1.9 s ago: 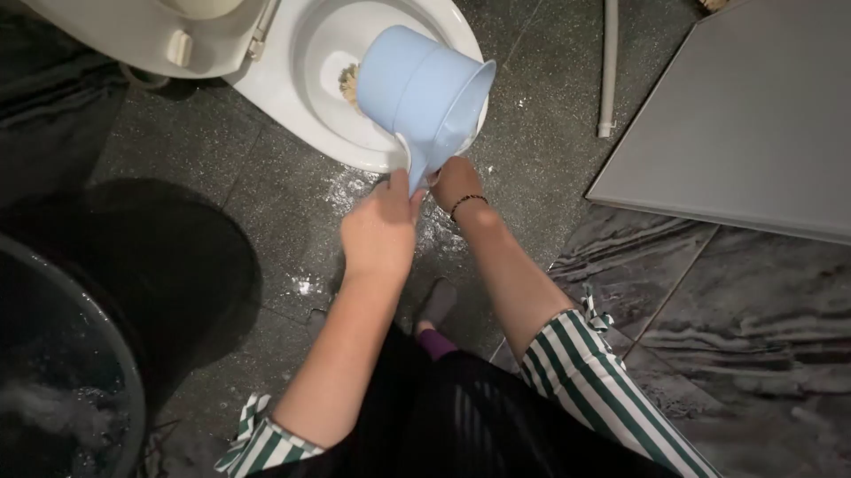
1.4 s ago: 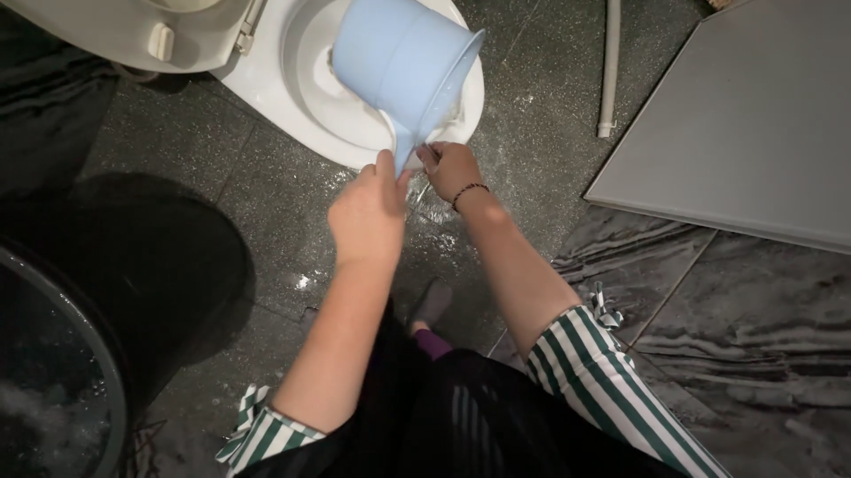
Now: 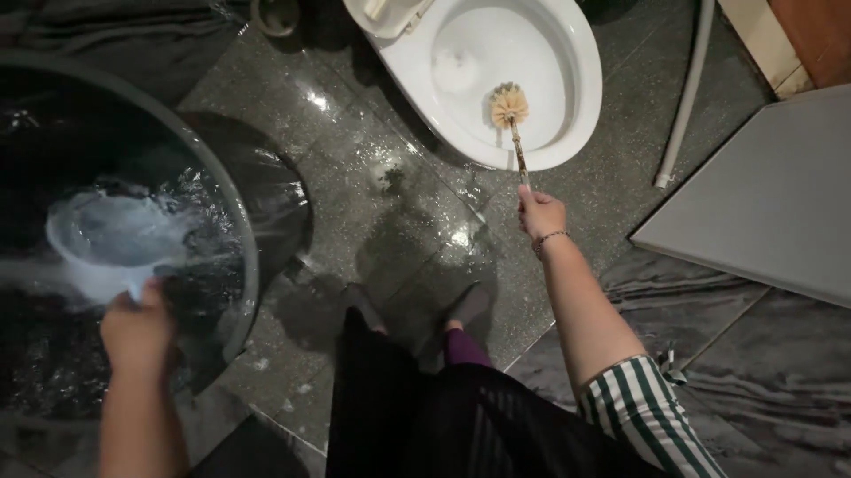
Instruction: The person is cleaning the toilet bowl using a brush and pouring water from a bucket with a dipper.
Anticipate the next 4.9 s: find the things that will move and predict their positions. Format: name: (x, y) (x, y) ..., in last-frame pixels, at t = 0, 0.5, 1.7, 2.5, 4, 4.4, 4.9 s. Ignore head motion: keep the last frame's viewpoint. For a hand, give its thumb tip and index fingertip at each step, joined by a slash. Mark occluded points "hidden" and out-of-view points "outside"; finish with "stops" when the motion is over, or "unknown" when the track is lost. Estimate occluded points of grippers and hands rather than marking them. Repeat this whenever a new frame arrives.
light blue plastic dipper: (117, 246) (213, 210) (434, 122) (161, 152) (402, 205) (449, 133) (367, 132)
toilet brush with tan bristles: (515, 135) (502, 133) (506, 165) (504, 160) (462, 136) (469, 142) (480, 150)
left hand: (153, 280)/(147, 304) (226, 318)/(240, 319) (451, 206)/(431, 207) (241, 256)/(212, 255) (400, 297)/(384, 282) (465, 225)/(447, 213) (386, 229)/(370, 223)
right hand: (521, 187)/(518, 204) (509, 186)/(504, 200) (512, 209)/(517, 222) (514, 214)/(520, 219) (482, 188)/(486, 190) (481, 185)/(483, 187) (502, 195)/(503, 204)

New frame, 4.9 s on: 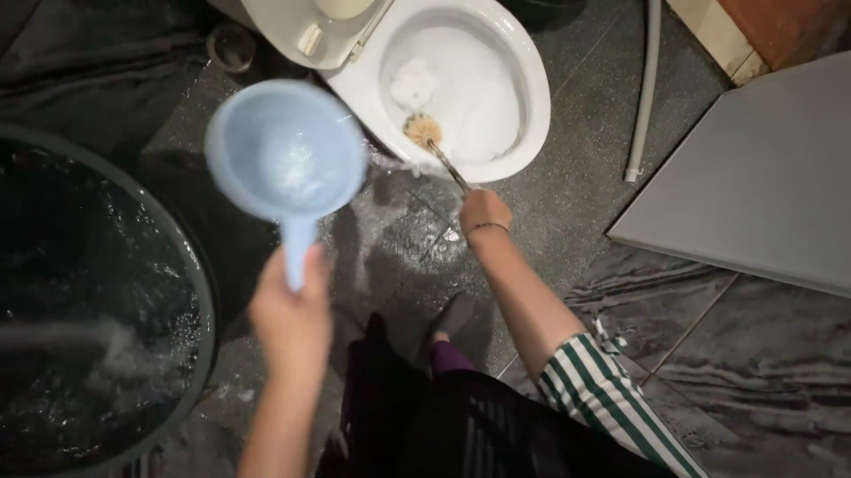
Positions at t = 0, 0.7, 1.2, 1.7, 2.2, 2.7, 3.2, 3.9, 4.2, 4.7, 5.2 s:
light blue plastic dipper: (287, 153) (98, 251) (102, 221) (103, 203) (119, 206) (125, 211) (132, 218) (125, 213) (122, 215) (114, 211) (114, 219)
toilet brush with tan bristles: (439, 154) (440, 61) (429, 100) (430, 42) (439, 45) (431, 80) (462, 125) (478, 127) (429, 86) (434, 71) (436, 69)
left hand: (316, 250)/(304, 244) (171, 255)/(126, 288) (179, 233)/(123, 259) (183, 231)/(138, 250) (191, 233)/(151, 251) (190, 239)/(159, 251) (188, 246)/(161, 259) (186, 242)/(161, 255) (192, 246)/(167, 262) (196, 243)/(176, 260) (204, 253)/(177, 272)
right hand: (466, 197)/(468, 206) (462, 105)/(461, 117) (466, 134)/(475, 147) (456, 70)/(456, 86) (458, 72)/(455, 80) (457, 120)/(462, 130) (521, 151)/(526, 152) (545, 134)/(557, 143) (477, 109)/(485, 106) (459, 73)/(469, 87) (464, 59)/(486, 60)

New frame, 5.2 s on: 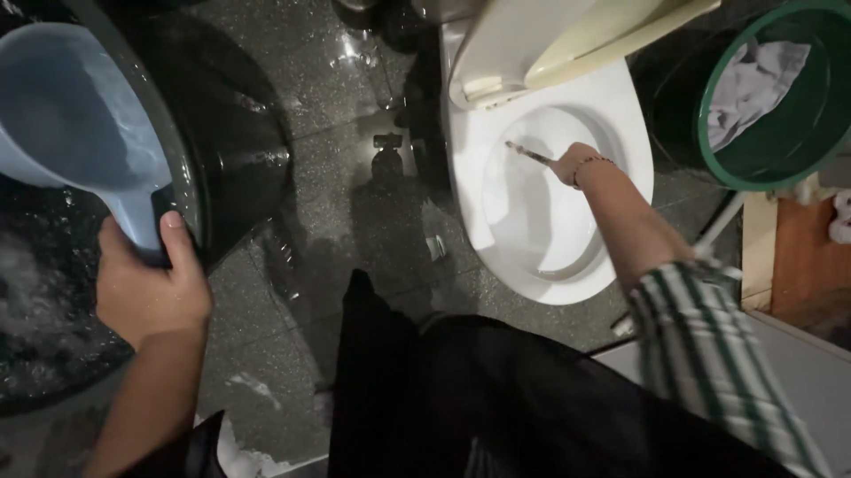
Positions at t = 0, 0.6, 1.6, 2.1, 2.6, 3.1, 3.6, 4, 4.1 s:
light blue plastic dipper: (77, 112) (62, 118) (102, 145) (118, 167) (121, 170) (121, 180) (120, 156) (99, 157) (88, 145)
toilet brush with tan bristles: (523, 150) (507, 141) (499, 142) (548, 143) (512, 144) (509, 145) (512, 154) (501, 170) (502, 167)
left hand: (175, 222)/(122, 218) (170, 236)/(119, 231) (176, 231)/(132, 235) (171, 247)/(129, 237) (167, 251)/(131, 239) (165, 259)/(135, 248) (173, 251)/(130, 239) (166, 235)/(122, 232) (161, 235)/(120, 232)
right hand: (553, 165)/(569, 181) (542, 168)/(546, 176) (521, 163)/(524, 166) (586, 159)/(615, 166) (541, 157)/(564, 167) (536, 156)/(549, 166) (537, 168)/(548, 171) (522, 187)/(522, 202) (525, 189)/(516, 209)

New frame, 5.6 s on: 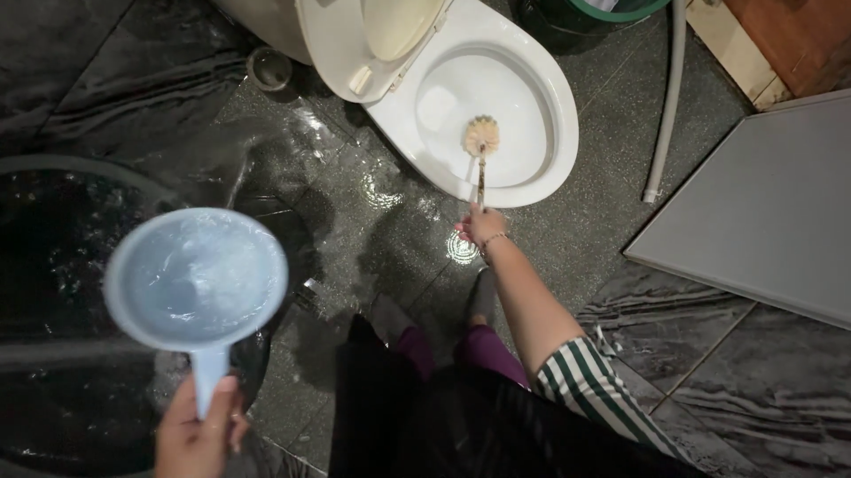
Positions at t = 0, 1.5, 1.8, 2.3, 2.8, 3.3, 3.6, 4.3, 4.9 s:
light blue plastic dipper: (195, 280) (563, 120) (271, 143) (116, 345) (154, 322) (394, 243) (442, 200) (543, 152) (84, 356)
toilet brush with tan bristles: (481, 162) (483, 151) (482, 158) (474, 164) (474, 163) (469, 172) (464, 148) (474, 171) (474, 177)
left hand: (229, 380)/(233, 374) (498, 217)/(504, 176) (344, 256)/(324, 242) (192, 371)/(173, 375) (196, 412)/(206, 398) (398, 328)/(384, 306) (458, 283)/(442, 258) (486, 251)/(494, 211) (171, 381)/(142, 392)
right hand: (474, 202)/(467, 215) (507, 185)/(507, 182) (505, 196)/(505, 201) (493, 207)/(497, 211) (485, 208)/(492, 206) (483, 213)/(488, 215) (483, 211)/(486, 215) (485, 213)/(495, 203) (500, 225)/(504, 218)

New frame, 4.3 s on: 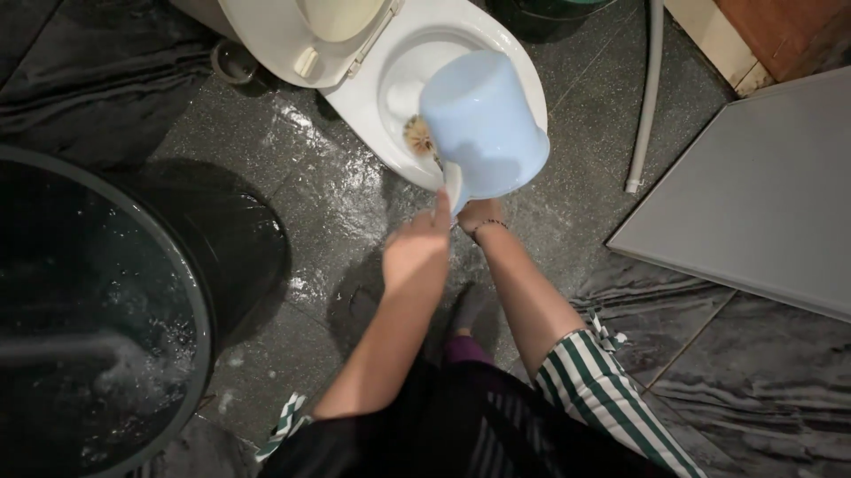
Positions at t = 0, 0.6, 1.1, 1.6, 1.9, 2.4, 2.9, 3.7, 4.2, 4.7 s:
light blue plastic dipper: (484, 126) (26, 363) (98, 326) (327, 273) (472, 281) (551, 237) (585, 157) (283, 125) (88, 353) (159, 303)
toilet brush with tan bristles: (433, 154) (437, 161) (439, 157) (436, 160) (444, 151) (479, 151) (473, 160) (477, 167) (483, 171) (494, 162)
left hand: (434, 234)/(437, 192) (123, 384)/(94, 397) (138, 400)/(158, 395) (307, 380)/(316, 380) (414, 301)/(426, 336) (474, 240)/(477, 275) (495, 185)/(515, 215) (219, 238)/(254, 264) (170, 371)/(161, 390) (210, 369)/(216, 390)
right hand: (448, 198)/(458, 186) (466, 209)/(471, 202) (456, 204)/(463, 208) (458, 197)/(466, 194) (490, 187)/(490, 190) (516, 209)/(513, 196) (512, 213)/(507, 211) (506, 208)/(501, 224) (501, 215)/(503, 221) (510, 226)/(511, 227)

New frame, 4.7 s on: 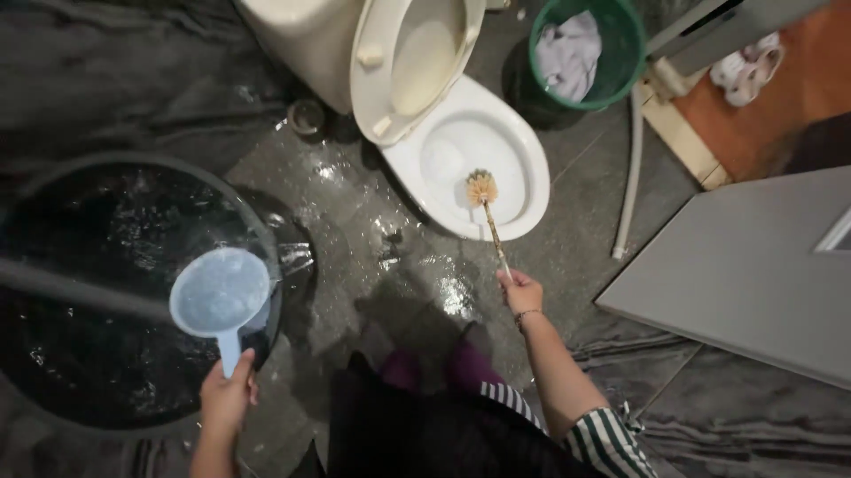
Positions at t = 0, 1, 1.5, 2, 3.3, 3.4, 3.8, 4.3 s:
light blue plastic dipper: (221, 293) (497, 270) (551, 218) (442, 153) (295, 275) (346, 262) (504, 255) (572, 240)
toilet brush with tan bristles: (491, 222) (580, 258) (584, 264) (558, 265) (525, 245) (542, 247) (618, 270) (630, 281)
left hand: (249, 354)/(249, 373) (481, 284)/(474, 292) (493, 231)/(489, 240) (379, 214)/(388, 227) (305, 352)/(303, 356) (348, 337)/(345, 342) (490, 290)/(483, 302) (527, 250)/(519, 261)
right hand: (499, 273)/(499, 274) (587, 314)/(579, 314) (590, 323)/(581, 325) (566, 318)/(559, 322) (528, 296)/(523, 301) (545, 298)/(541, 301) (619, 324)/(613, 326) (638, 336)/(629, 340)

